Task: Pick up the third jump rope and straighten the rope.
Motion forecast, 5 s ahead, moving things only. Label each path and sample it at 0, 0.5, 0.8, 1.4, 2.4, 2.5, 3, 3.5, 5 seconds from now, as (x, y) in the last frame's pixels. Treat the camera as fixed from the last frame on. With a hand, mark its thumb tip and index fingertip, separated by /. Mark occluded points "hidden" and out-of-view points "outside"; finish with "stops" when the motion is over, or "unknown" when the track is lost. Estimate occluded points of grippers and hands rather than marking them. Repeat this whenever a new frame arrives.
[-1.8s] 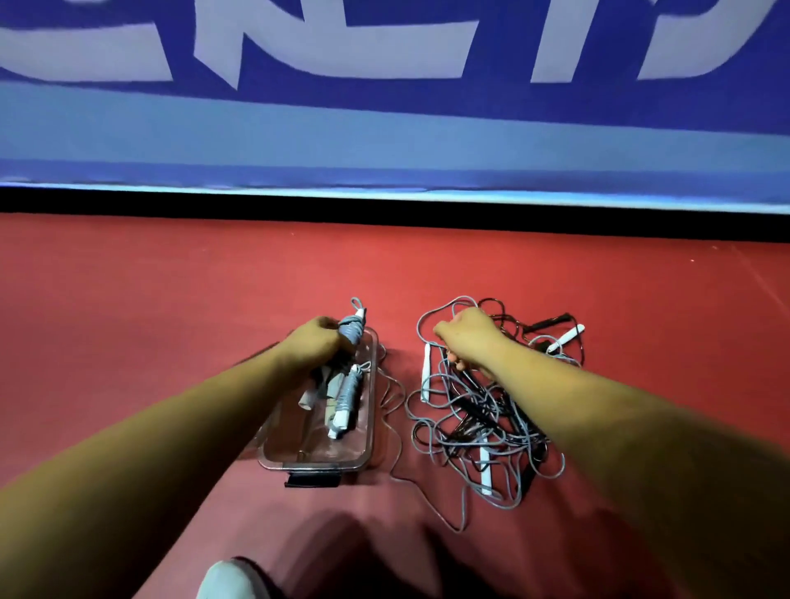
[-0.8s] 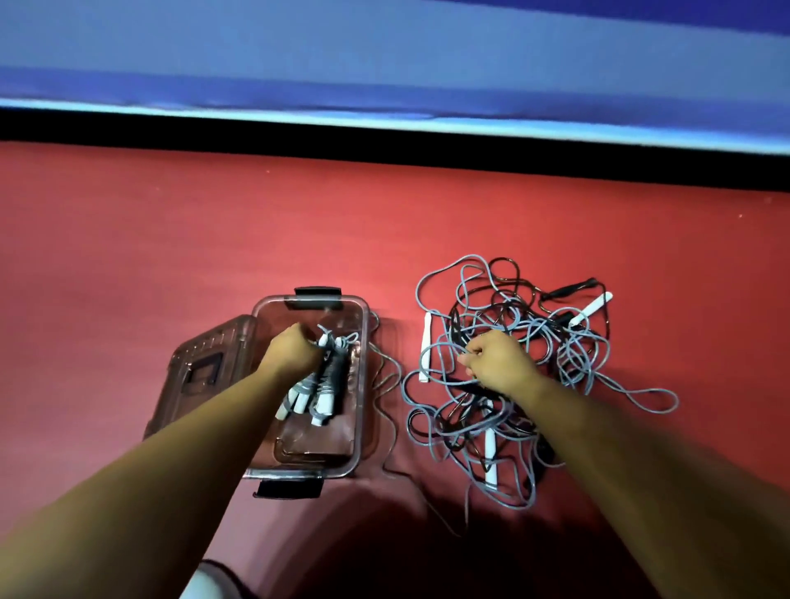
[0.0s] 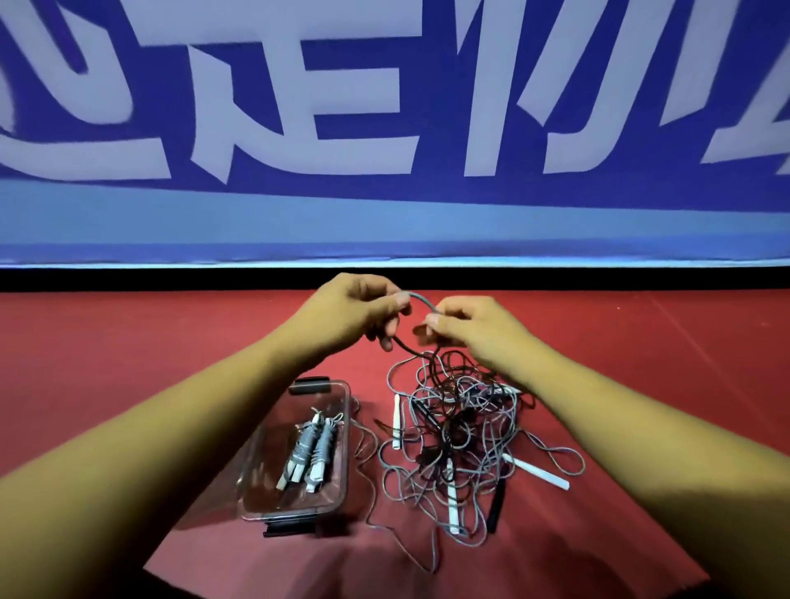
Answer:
gray jump rope with white handles: (420, 315) (421, 284) (448, 310) (393, 305) (391, 329) (379, 321) (352, 347) (351, 342) (368, 314)
left hand: (404, 297)/(404, 314) (383, 262)/(396, 261) (424, 388)/(420, 408) (375, 246)/(387, 263) (371, 275)/(381, 275) (353, 262)/(360, 262) (358, 295)/(355, 321) (410, 321)/(409, 338) (408, 295)/(418, 291)
right hand: (425, 321)/(424, 332) (415, 271)/(415, 288) (486, 219)/(483, 229) (408, 341)/(408, 358) (405, 350)/(408, 375) (426, 393)/(435, 407) (447, 276)/(434, 288) (410, 310)/(408, 332) (422, 336)/(414, 345)

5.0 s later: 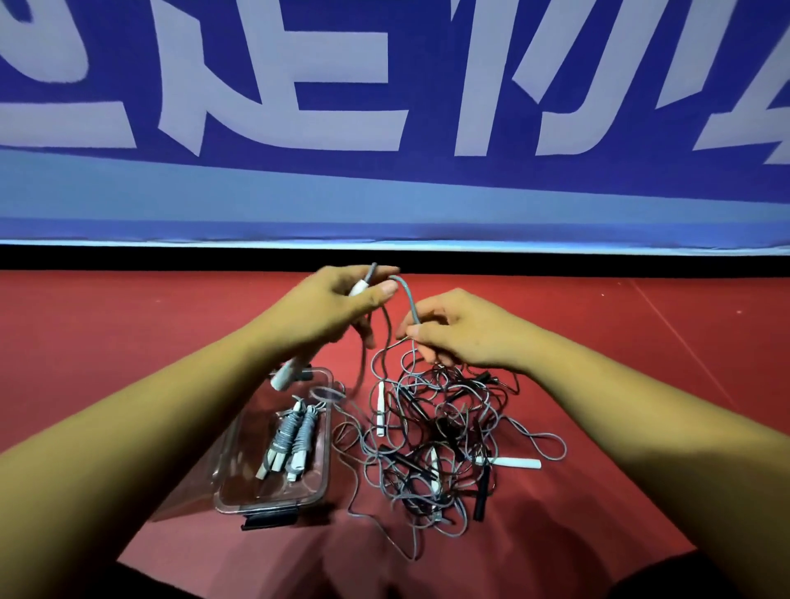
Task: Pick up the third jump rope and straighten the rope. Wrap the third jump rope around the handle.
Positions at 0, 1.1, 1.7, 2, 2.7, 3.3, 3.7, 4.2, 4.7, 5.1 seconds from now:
gray jump rope with white handles: (352, 303) (275, 300) (299, 302) (269, 305) (278, 297) (377, 363) (382, 401) (358, 398) (338, 378) (359, 334)
left hand: (395, 285)/(406, 280) (300, 229)/(307, 238) (331, 242)/(332, 251) (305, 250)/(315, 253) (320, 252)/(329, 262) (405, 363)/(419, 358) (423, 385)/(403, 408) (410, 340)/(403, 358) (393, 357)/(386, 369) (388, 356)/(391, 348)
right hand: (410, 328)/(401, 338) (443, 348)/(453, 376) (427, 353)/(436, 370) (417, 306)/(412, 328) (420, 317)/(422, 349) (430, 255)/(427, 265) (485, 283)/(476, 283) (402, 301)/(395, 337) (406, 302)/(413, 326) (443, 281)/(437, 300)

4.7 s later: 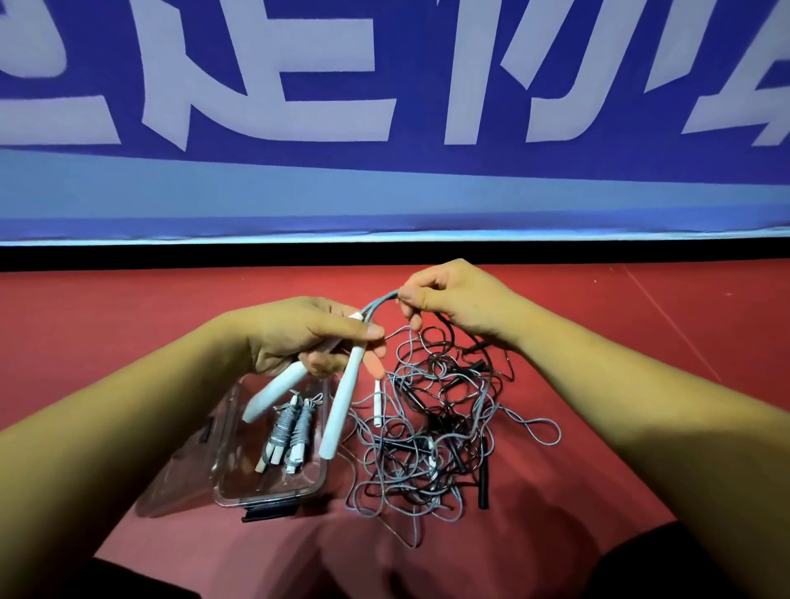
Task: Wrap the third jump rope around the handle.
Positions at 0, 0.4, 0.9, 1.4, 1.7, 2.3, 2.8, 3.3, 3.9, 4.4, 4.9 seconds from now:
gray jump rope with white handles: (331, 368) (351, 324) (363, 338) (379, 305) (366, 259) (289, 237) (296, 243) (342, 263) (363, 271) (387, 354) (290, 229)
left hand: (384, 345)/(379, 358) (379, 344)/(383, 336) (387, 363)/(394, 358) (395, 341)/(388, 344) (377, 296)/(351, 302) (318, 230)/(334, 241) (321, 230)/(334, 255) (348, 293)/(341, 292) (377, 309)/(358, 329) (362, 387)/(358, 373) (306, 272)/(289, 264)
right hand: (397, 291)/(404, 315) (433, 270)/(428, 289) (401, 292)/(393, 307) (417, 265)/(413, 295) (438, 241)/(431, 279) (364, 310)/(354, 335) (334, 339)/(329, 369) (397, 300)/(403, 318) (430, 285)/(439, 298) (432, 277)/(429, 286) (398, 314)/(395, 332)

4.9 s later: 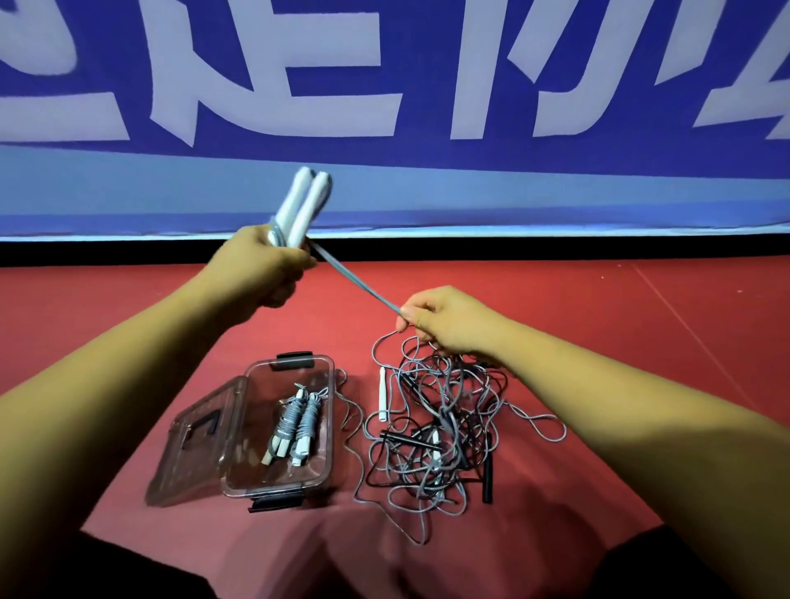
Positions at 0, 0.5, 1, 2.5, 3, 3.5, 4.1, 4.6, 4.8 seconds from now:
gray jump rope with white handles: (295, 222) (306, 275) (392, 372) (390, 349) (362, 265) (315, 280) (379, 353) (354, 263) (306, 249)
left hand: (311, 266)/(294, 258) (285, 301)/(285, 295) (375, 391)/(363, 374) (383, 371)/(374, 354) (375, 292)/(368, 275) (301, 309)/(302, 285) (380, 375)/(356, 358) (366, 283)/(367, 272) (329, 267)/(312, 260)
right hand: (402, 308)/(399, 326) (351, 324)/(359, 335) (407, 288)/(407, 295) (390, 301)/(407, 292) (394, 305)/(392, 323) (362, 332)/(371, 334) (398, 286)/(406, 287) (396, 305)/(391, 325) (393, 326)/(388, 345)

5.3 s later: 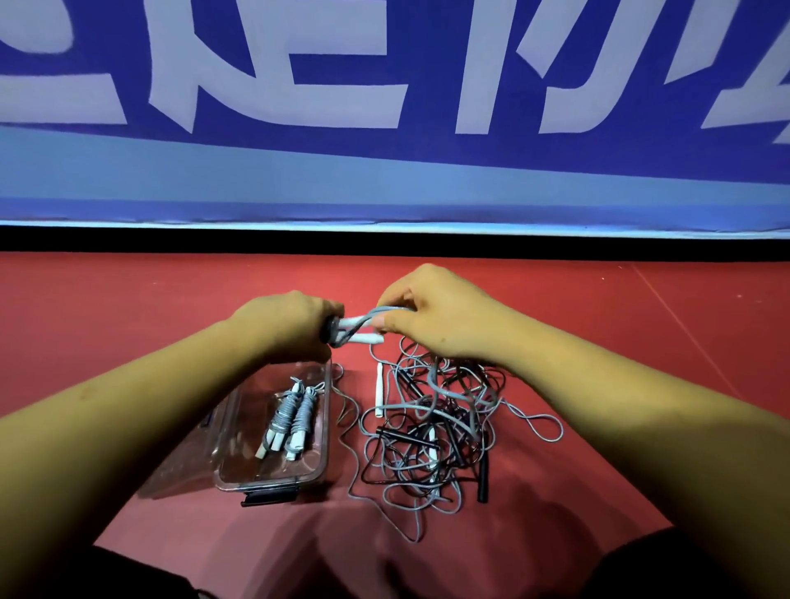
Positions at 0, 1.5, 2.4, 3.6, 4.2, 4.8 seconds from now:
gray jump rope with white handles: (341, 330) (339, 295) (357, 243) (244, 272) (361, 388) (291, 236)
left hand: (328, 352)/(333, 330) (337, 315)/(332, 293) (373, 255)/(380, 235) (239, 296)/(234, 275) (353, 410)/(345, 399) (313, 249)/(313, 239)
right hand: (370, 316)/(383, 334) (370, 335)/(386, 347) (391, 284)/(400, 321) (402, 343)/(392, 362) (451, 238)/(443, 253) (408, 335)/(400, 341)

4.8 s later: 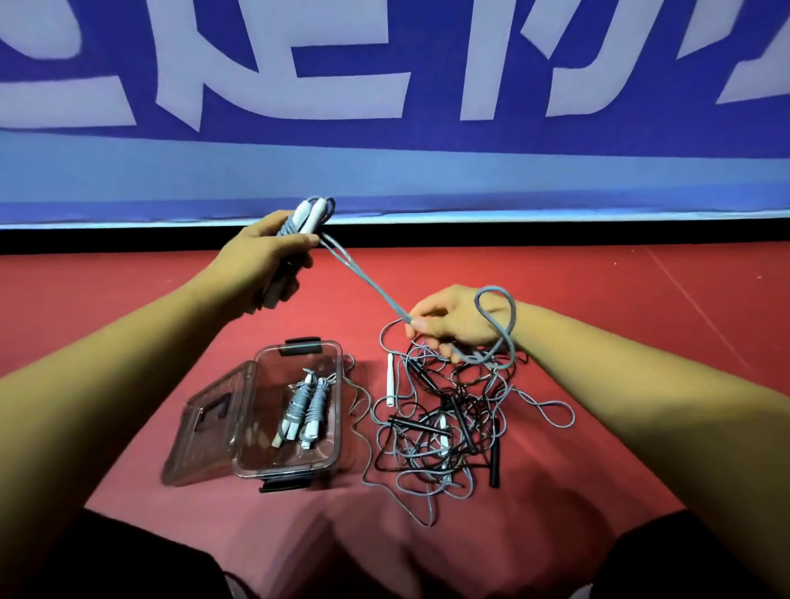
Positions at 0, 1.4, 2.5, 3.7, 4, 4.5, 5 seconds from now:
gray jump rope with white handles: (298, 228) (331, 254) (371, 268) (374, 308) (378, 289) (344, 241) (359, 313)
left hand: (319, 240)/(319, 230) (355, 267)/(354, 254) (400, 283)/(399, 261) (392, 340)/(368, 309) (396, 316)/(387, 277) (367, 267)/(367, 229) (347, 337)/(373, 317)
right hand: (415, 323)/(408, 330) (389, 318)/(393, 331) (405, 283)/(397, 297) (392, 295)/(402, 301) (402, 266)/(405, 278) (409, 283)/(407, 309) (380, 295)/(400, 305)

